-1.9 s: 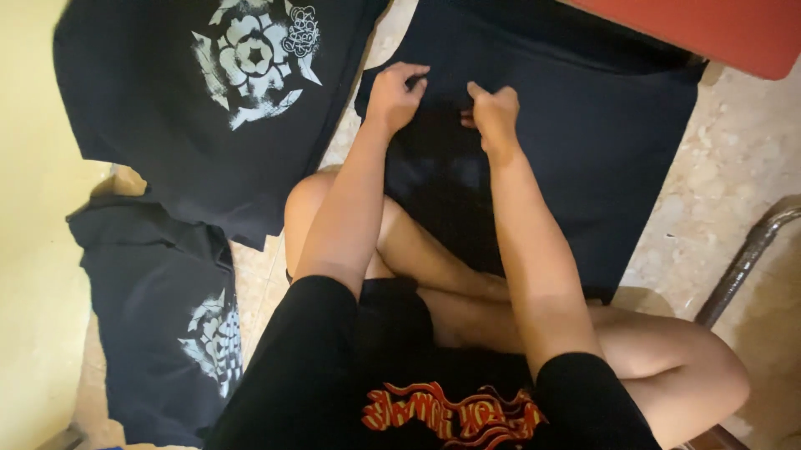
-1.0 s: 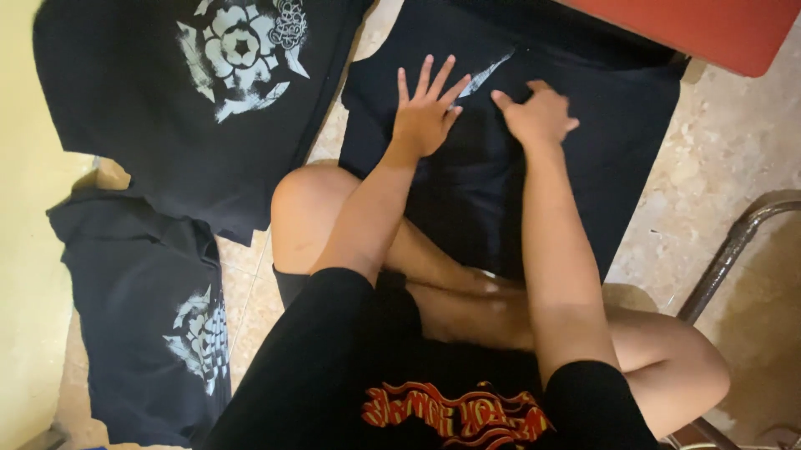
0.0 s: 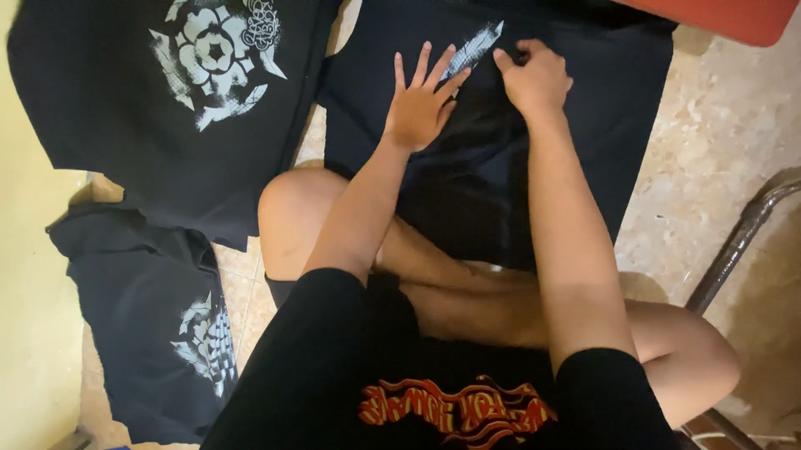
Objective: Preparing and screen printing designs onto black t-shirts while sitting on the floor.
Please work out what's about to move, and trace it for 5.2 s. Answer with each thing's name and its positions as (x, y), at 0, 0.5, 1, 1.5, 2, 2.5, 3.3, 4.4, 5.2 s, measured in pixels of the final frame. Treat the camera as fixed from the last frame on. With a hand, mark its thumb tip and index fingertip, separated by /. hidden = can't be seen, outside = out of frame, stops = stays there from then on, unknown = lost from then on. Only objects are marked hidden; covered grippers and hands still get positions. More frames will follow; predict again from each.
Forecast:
plain black fabric scrap: (491, 131) (482, 141) (481, 148) (484, 146) (494, 148) (506, 160) (541, 197) (514, 89) (701, 163)
left hand: (452, 102)/(467, 67) (462, 67)/(483, 33) (466, 53)/(486, 19) (460, 59)/(486, 16) (454, 68)/(465, 40) (461, 84)/(463, 47) (484, 106)/(495, 72) (465, 71)/(478, 31) (771, 164)/(778, 135)
right hand: (500, 54)/(518, 47) (504, 44)/(504, 33) (505, 43)/(514, 25) (503, 56)/(512, 38) (531, 97)/(539, 89) (505, 104)/(499, 104) (550, 161)/(542, 151) (592, 88)/(588, 51) (799, 161)/outside

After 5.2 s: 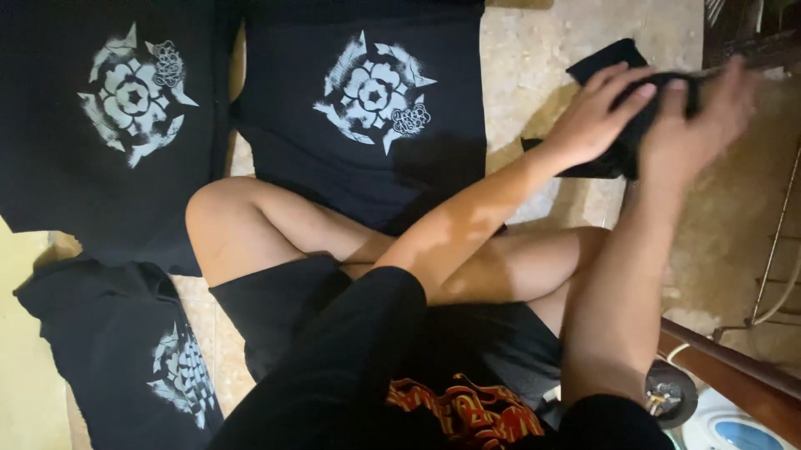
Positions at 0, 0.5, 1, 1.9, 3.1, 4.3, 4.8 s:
black t-shirt panel with white flower print: (365, 112) (365, 112) (365, 112) (365, 112) (365, 112) (407, 93) (417, 93)
plain black fabric scrap: (619, 112) (632, 115) (642, 93) stops
left hand: (646, 96)/(651, 69) (625, 85)/(645, 59) (403, 60)/(407, 29) (355, 110)/(347, 74) (386, 87)/(382, 51) (394, 129)/(378, 75) (392, 138)/(380, 68)
right hand: (675, 88)/(734, 61) (641, 78)/(670, 50) (413, 59)/(416, 18) (390, 100)/(407, 66) (392, 77)/(402, 49) (548, 80)/(563, 74) (586, 104)/(588, 91)

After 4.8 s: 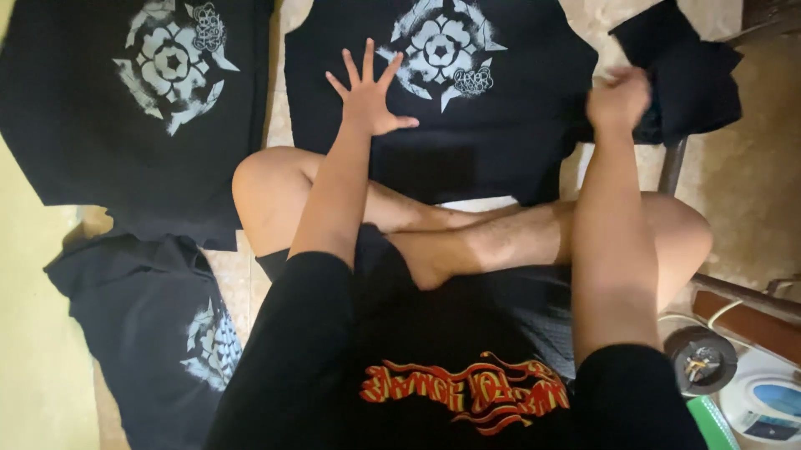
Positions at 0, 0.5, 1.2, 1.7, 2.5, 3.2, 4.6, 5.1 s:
black t-shirt panel with white flower print: (436, 81) (452, 76) (452, 76) (452, 76) (452, 76) (460, 38) (513, 33) (493, 23)
left hand: (412, 126)/(400, 55) (447, 126)/(440, 85) (475, 66)/(479, 23) (454, 78)/(453, 41) (440, 54)/(442, 12) (325, 39)/(291, 23) outside outside
right hand: (609, 87)/(612, 73) (554, 123)/(525, 68) (631, 187)/(651, 177) (518, 20)/(522, 8) (477, 60)/(494, 36) (572, 85)/(605, 65) (741, 27)/(749, 8) (760, 35)/(755, 41)

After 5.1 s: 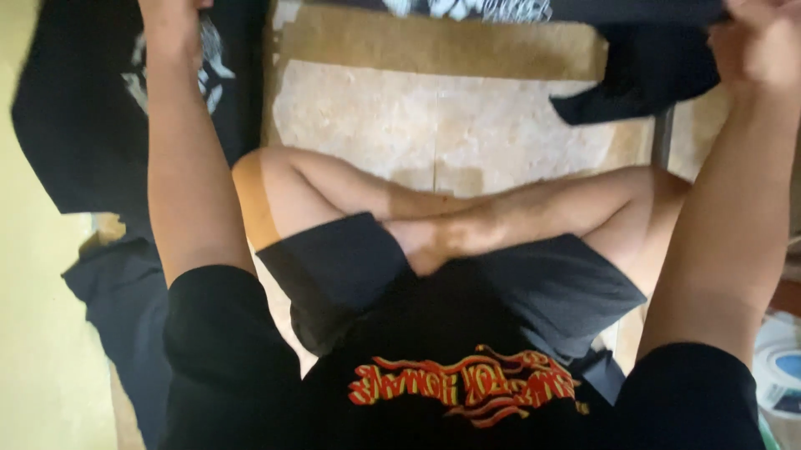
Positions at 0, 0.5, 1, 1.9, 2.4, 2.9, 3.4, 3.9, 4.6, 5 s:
black t-shirt panel with white flower print: (463, 10) (456, 68) (453, 69) (459, 65) (430, 36) stops
left hand: outside (307, 113)/(294, 100) (310, 93)/(306, 66) (345, 79)/(334, 51) (380, 73)/(376, 35) (411, 74)/(408, 38) (384, 59)/(373, 27) (379, 63)/(368, 31) (408, 106)/(413, 75) (416, 114)/(404, 73)
right hand: (737, 3)/(733, 9) (576, 110)/(593, 110) (584, 89)/(584, 79) (579, 94)/(582, 78) (464, 62)/(495, 32) (412, 66)/(423, 32) (455, 61)/(467, 21) (415, 93)/(427, 55) (458, 81)/(465, 54) (434, 82)/(435, 61)

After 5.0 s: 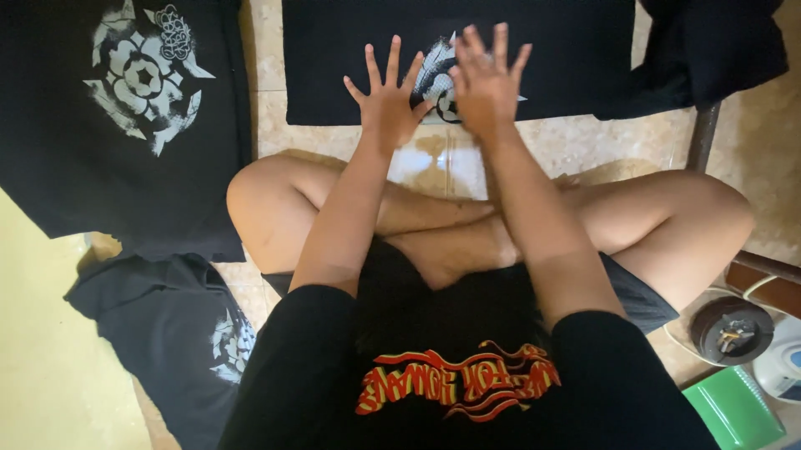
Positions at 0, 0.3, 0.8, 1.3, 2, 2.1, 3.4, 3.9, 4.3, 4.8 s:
left hand: (432, 100)/(419, 53) (432, 102)/(420, 54) (433, 102)/(421, 53) (433, 104)/(419, 57) (434, 107)/(415, 55) (434, 111)/(415, 55) (452, 55)/(410, 19) (435, 45)/(413, 5) (424, 41)/outside (408, 42)/outside
right hand: (455, 66)/(456, 40) (452, 60)/(450, 38) (450, 63)/(447, 38) (449, 73)/(447, 46) (443, 93)/(453, 58) (466, 86)/(473, 53) (504, 73)/(538, 39) (529, 60)/(567, 28) (526, 42)/(564, 12) (478, 37)/outside

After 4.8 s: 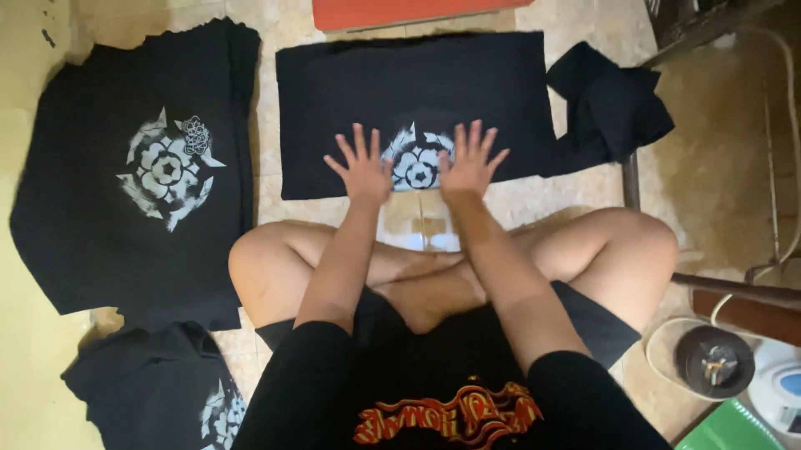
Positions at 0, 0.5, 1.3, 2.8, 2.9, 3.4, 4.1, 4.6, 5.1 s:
left hand: (389, 162)/(377, 132) (410, 166)/(415, 140) (402, 159)/(405, 134) (380, 146)/(364, 121) (389, 153)/(374, 125) (409, 170)/(403, 144) (406, 157)/(402, 130) (373, 152)/(355, 128) (368, 142)/(357, 118)
right hand: (441, 153)/(459, 125) (415, 160)/(420, 136) (405, 157)/(408, 133) (446, 143)/(461, 121) (441, 148)/(455, 124) (418, 166)/(423, 143) (409, 157)/(414, 130) (445, 149)/(457, 123) (435, 143)/(438, 122)

